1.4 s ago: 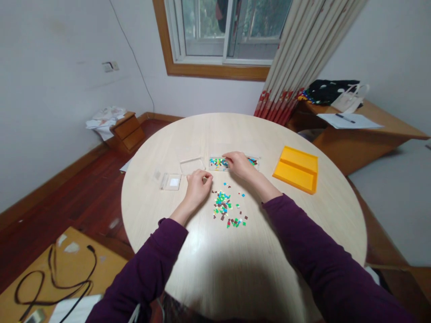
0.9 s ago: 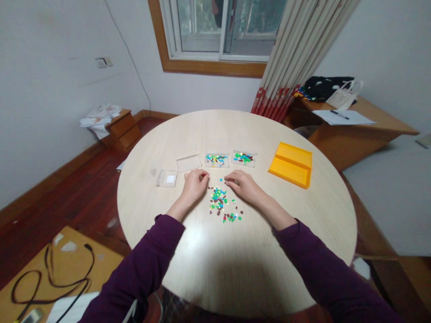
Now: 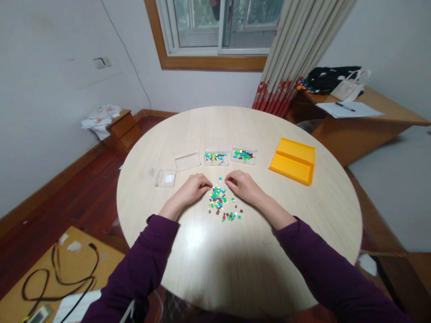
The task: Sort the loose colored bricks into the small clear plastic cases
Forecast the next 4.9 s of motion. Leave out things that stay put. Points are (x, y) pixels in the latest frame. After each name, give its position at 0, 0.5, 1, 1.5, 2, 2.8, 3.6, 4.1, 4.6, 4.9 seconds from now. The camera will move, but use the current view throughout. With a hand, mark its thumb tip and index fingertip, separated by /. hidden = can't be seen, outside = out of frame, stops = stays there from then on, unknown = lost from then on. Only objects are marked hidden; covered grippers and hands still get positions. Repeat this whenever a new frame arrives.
left hand: (209, 188)/(214, 190) (209, 182)/(213, 182) (208, 176)/(207, 175) (208, 179)/(211, 175) (202, 180)/(206, 173) (200, 175)/(203, 169) (200, 176)/(205, 170) (202, 176)/(210, 172) (202, 176)/(207, 172) (210, 186)/(206, 190)
right hand: (227, 182)/(225, 184) (225, 180)/(222, 180) (215, 176)/(212, 177) (215, 176)/(209, 177) (216, 183)/(215, 186) (220, 185)/(213, 188) (217, 185)/(216, 187) (220, 177)/(218, 180) (225, 183)/(223, 183) (225, 186)/(223, 189)

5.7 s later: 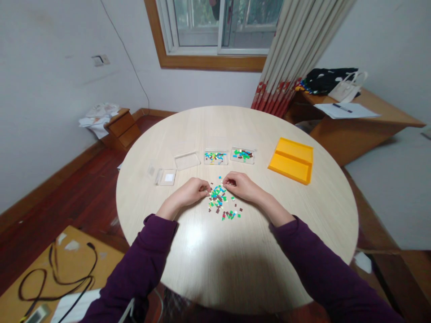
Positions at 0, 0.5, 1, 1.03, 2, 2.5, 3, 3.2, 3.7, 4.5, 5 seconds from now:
left hand: (210, 194)/(211, 197) (210, 191)/(212, 196) (184, 160)/(186, 161) (184, 160)/(186, 160) (185, 159)/(193, 152) (193, 159)/(197, 157) (209, 195)/(208, 196) (209, 198)/(206, 198) (206, 196)/(207, 200) (204, 196)/(206, 196) (208, 179)/(210, 181)
right hand: (225, 185)/(223, 187) (225, 185)/(223, 187) (224, 184)/(222, 186) (224, 184)/(222, 186) (224, 183)/(222, 185) (223, 183)/(222, 185) (222, 182)/(221, 186) (223, 183)/(222, 186) (216, 196)/(215, 198) (218, 192)/(218, 195) (221, 189)/(218, 191)

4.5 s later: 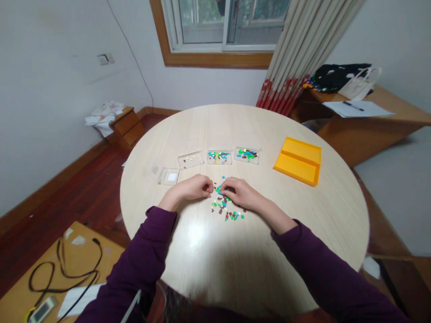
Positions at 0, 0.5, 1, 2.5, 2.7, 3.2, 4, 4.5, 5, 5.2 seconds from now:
handful of small green bricks: hidden hidden hidden hidden hidden hidden (202, 174) (208, 179) (211, 181) (213, 182)
left hand: (207, 195)/(209, 196) (211, 179)/(214, 181) (219, 181)/(220, 184) (208, 169)/(212, 167) (212, 172)/(217, 174) (213, 176)/(216, 172) (203, 166)/(206, 164) (208, 168)/(218, 174) (212, 173)/(223, 179) (214, 175)/(222, 179)
right hand: (222, 192)/(221, 195) (224, 189)/(221, 191) (219, 185)/(218, 186) (216, 195)/(214, 198) (220, 184)/(217, 184) (224, 179)/(219, 179) (223, 187)/(222, 190) (227, 179)/(223, 180) stops

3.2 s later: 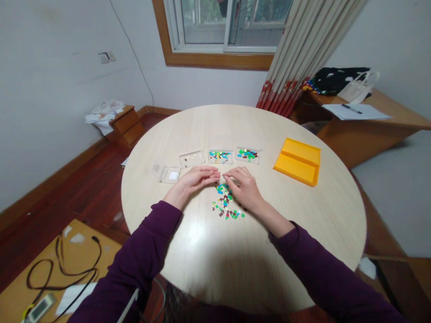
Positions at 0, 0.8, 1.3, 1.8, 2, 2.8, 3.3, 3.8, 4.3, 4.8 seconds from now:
handful of small green bricks: hidden (204, 173) (209, 178) (212, 180) (215, 181) (208, 175) (205, 172) (215, 180) (210, 178) (206, 175)
left hand: (215, 175)/(217, 171) (204, 165)/(207, 164) (209, 167)/(219, 173) (214, 173)/(224, 179) (215, 174)/(223, 178) (211, 175)/(217, 171) (211, 169)/(214, 167) (214, 173)/(223, 176) (196, 162)/(190, 163) (206, 169)/(207, 164)
right hand: (225, 178)/(220, 179) (224, 186)/(223, 189) (228, 178)/(225, 180) (227, 179)/(224, 179) (226, 179)/(222, 178) (230, 182)/(225, 188) (221, 190)/(218, 192) (225, 180)/(218, 179) (206, 196)/(198, 196) (215, 181)/(207, 180)

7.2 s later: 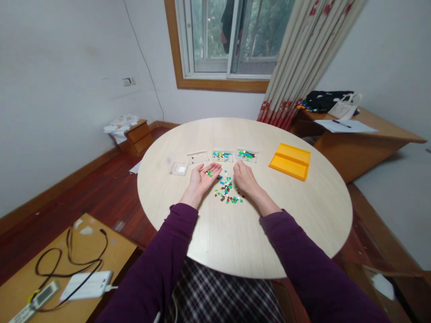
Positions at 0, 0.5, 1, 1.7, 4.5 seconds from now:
handful of small green bricks: (210, 174) (215, 177) (201, 172) (199, 173) hidden
left hand: (205, 165)/(213, 161) (211, 169)/(219, 165) (201, 167)/(203, 161) (204, 170)/(204, 160) unknown
right hand: (236, 165)/(235, 170) (218, 170)/(216, 177) (221, 188)/(218, 192) (232, 187)/(225, 189) (234, 181)/(228, 183)

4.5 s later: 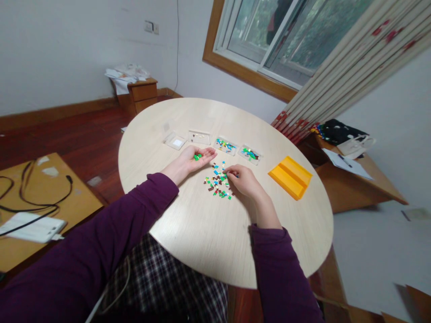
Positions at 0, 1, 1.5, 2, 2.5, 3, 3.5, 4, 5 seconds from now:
right hand: (229, 174)/(221, 174) (233, 174)/(223, 176) (234, 176)/(223, 177) (233, 176)/(221, 176) (227, 177)/(216, 179) (230, 179)/(221, 185) (230, 184)/(220, 190) (227, 185)/(217, 193) (221, 187)/(222, 190)

